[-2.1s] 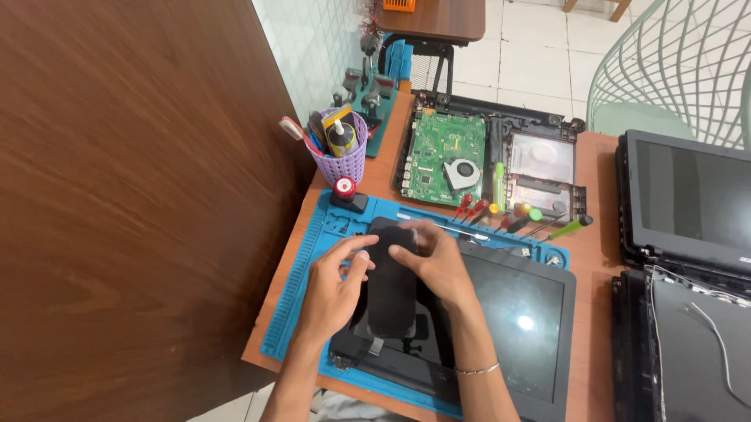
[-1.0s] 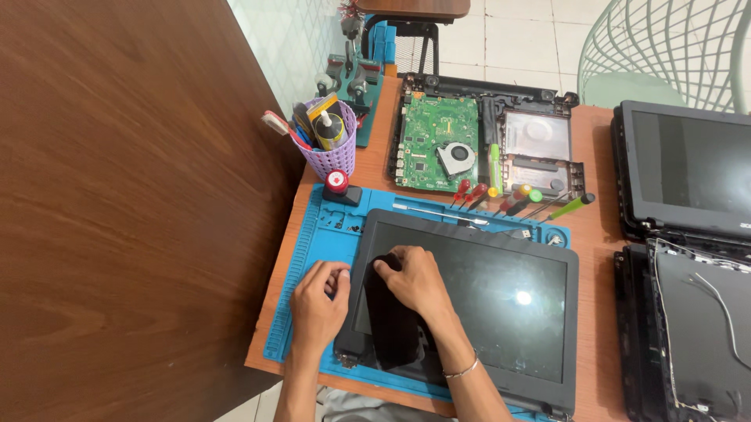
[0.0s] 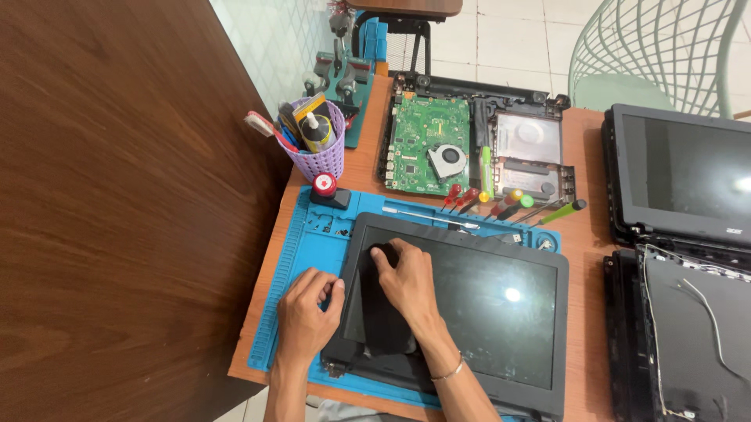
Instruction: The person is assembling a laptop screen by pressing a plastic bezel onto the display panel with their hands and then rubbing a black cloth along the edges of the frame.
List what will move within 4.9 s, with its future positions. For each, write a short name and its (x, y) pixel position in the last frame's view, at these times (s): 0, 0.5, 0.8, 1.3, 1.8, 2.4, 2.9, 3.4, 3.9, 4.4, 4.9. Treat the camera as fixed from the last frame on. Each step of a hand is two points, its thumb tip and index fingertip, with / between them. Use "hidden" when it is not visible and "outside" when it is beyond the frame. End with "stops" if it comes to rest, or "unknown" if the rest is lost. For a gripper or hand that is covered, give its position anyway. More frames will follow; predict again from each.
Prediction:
thin black rectangular sheet: (386, 300) (376, 287) (376, 277) (376, 282) (371, 289) (382, 307) (376, 304) (384, 322) (381, 317) (386, 301) (389, 294)
right hand: (375, 249)/(387, 249) (376, 234)/(386, 233) (376, 225)/(388, 222) (369, 231)/(380, 230) (366, 239)/(375, 239) (362, 262)/(372, 260) (361, 253)/(370, 256) (360, 274)/(373, 275) (360, 266)/(369, 265) (365, 255)/(374, 248) (364, 245)/(373, 239)

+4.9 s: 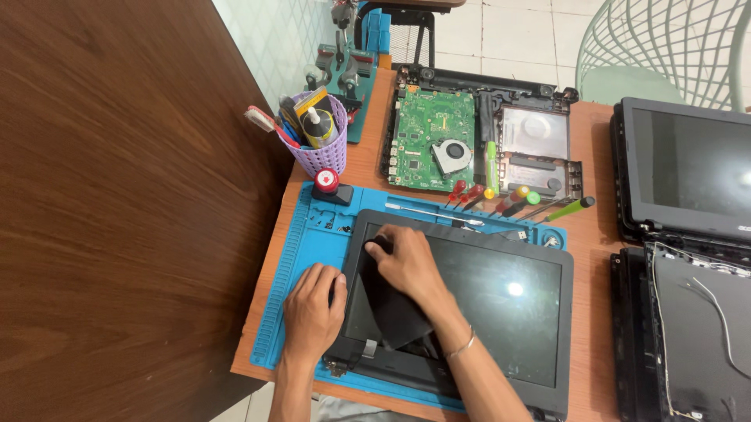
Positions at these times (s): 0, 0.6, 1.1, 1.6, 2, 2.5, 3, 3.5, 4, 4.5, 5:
thin black rectangular sheet: (393, 293) (392, 289) (398, 268) (386, 281) (385, 276) (377, 280) (380, 269) (383, 279) (387, 303) (390, 306) (392, 313)
right hand: (368, 243)/(378, 236) (370, 239)/(379, 234) (381, 218)/(389, 214) (375, 230)/(381, 226) (378, 222)/(383, 223) (384, 231)/(392, 230) (401, 217)/(409, 218) (387, 228)/(397, 227) (377, 253)/(385, 248) (373, 257)/(380, 251) (368, 262)/(377, 263)

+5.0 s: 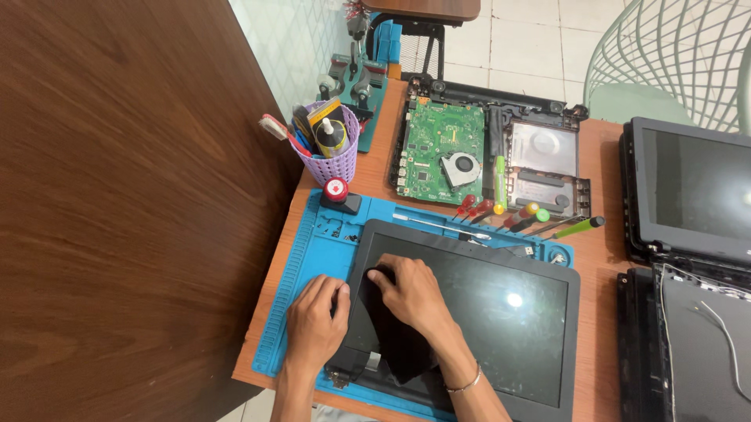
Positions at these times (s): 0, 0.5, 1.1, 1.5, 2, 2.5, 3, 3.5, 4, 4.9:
thin black rectangular sheet: (395, 325) (390, 327) (398, 311) (395, 301) (375, 315) (381, 330) (388, 317) (306, 298) stops
left hand: (345, 287)/(342, 291) (345, 287)/(341, 295) (345, 290)/(341, 298) (346, 290)/(340, 299) (345, 289)/(340, 298) (347, 289)/(342, 298) (345, 293)/(347, 290) (284, 290)/(282, 280) (356, 307)/(338, 288) (354, 295)/(345, 287)
right hand: (372, 273)/(381, 274) (372, 271)/(379, 273) (378, 261)/(387, 255) (382, 251)/(391, 252) (378, 265)/(390, 267) (377, 277)/(386, 275) (388, 264)/(395, 267) (369, 287)/(369, 278) (372, 299)/(371, 284) (374, 299)/(371, 282)

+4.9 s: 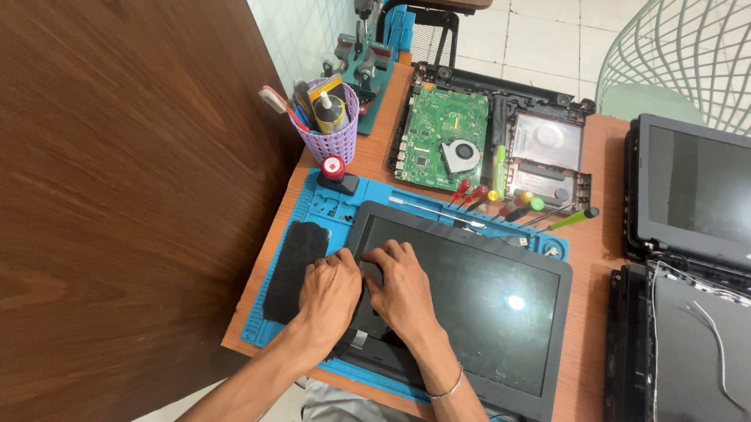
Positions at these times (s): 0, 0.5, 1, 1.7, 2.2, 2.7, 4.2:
left hand: (348, 273)/(340, 264) (350, 276)/(349, 258) (354, 280)/(346, 270) (351, 274)/(341, 268) (360, 271)/(352, 261) (354, 276)/(350, 260) (324, 378)/(342, 330)
right hand: (367, 276)/(365, 259) (364, 273)/(371, 260) (378, 272)/(378, 257) (377, 274)/(379, 257) (379, 267)/(382, 257) (381, 267)/(378, 255) (360, 385)/(369, 341)

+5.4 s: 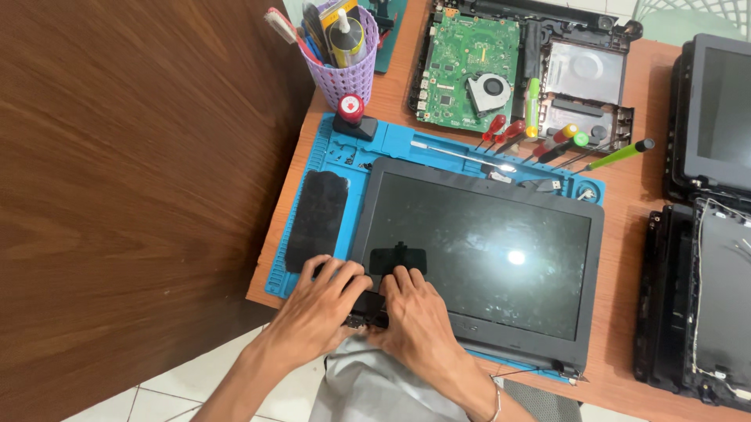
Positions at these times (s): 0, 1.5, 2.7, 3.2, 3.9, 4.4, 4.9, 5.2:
left hand: (352, 332)/(365, 287) (340, 320)/(355, 289) (350, 333)/(357, 288) (344, 320)/(357, 289) (362, 282)/(341, 267) (358, 282)/(349, 274) (363, 270)/(344, 258) (366, 253)/(348, 240)

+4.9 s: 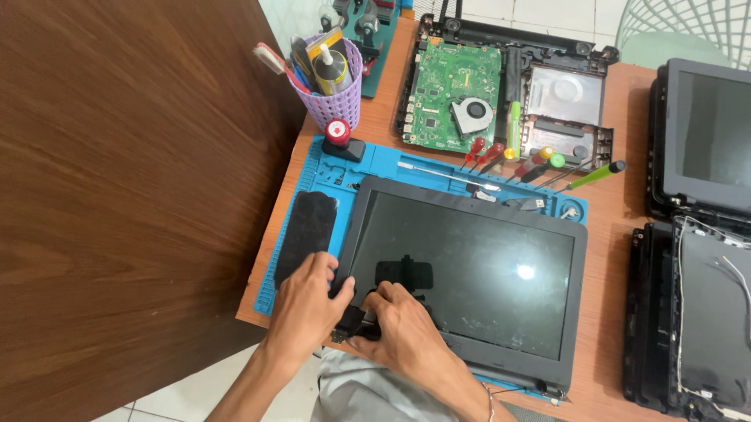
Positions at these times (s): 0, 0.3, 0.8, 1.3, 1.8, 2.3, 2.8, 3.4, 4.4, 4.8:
left hand: (351, 281)/(333, 270) (354, 264)/(337, 252) (351, 262)/(335, 249) (350, 261)/(336, 222) (355, 266)/(327, 230) (355, 264)/(323, 232) (356, 266)/(338, 247) (351, 263)/(347, 236) (367, 246)/(358, 218) (368, 247)/(355, 230)
right hand: (358, 344)/(368, 311) (355, 339)/(370, 311) (352, 334)/(368, 303) (359, 319)/(374, 291) (369, 253)/(351, 243) (370, 254)/(351, 246) (370, 248)/(351, 239) (385, 224)/(372, 168) stops

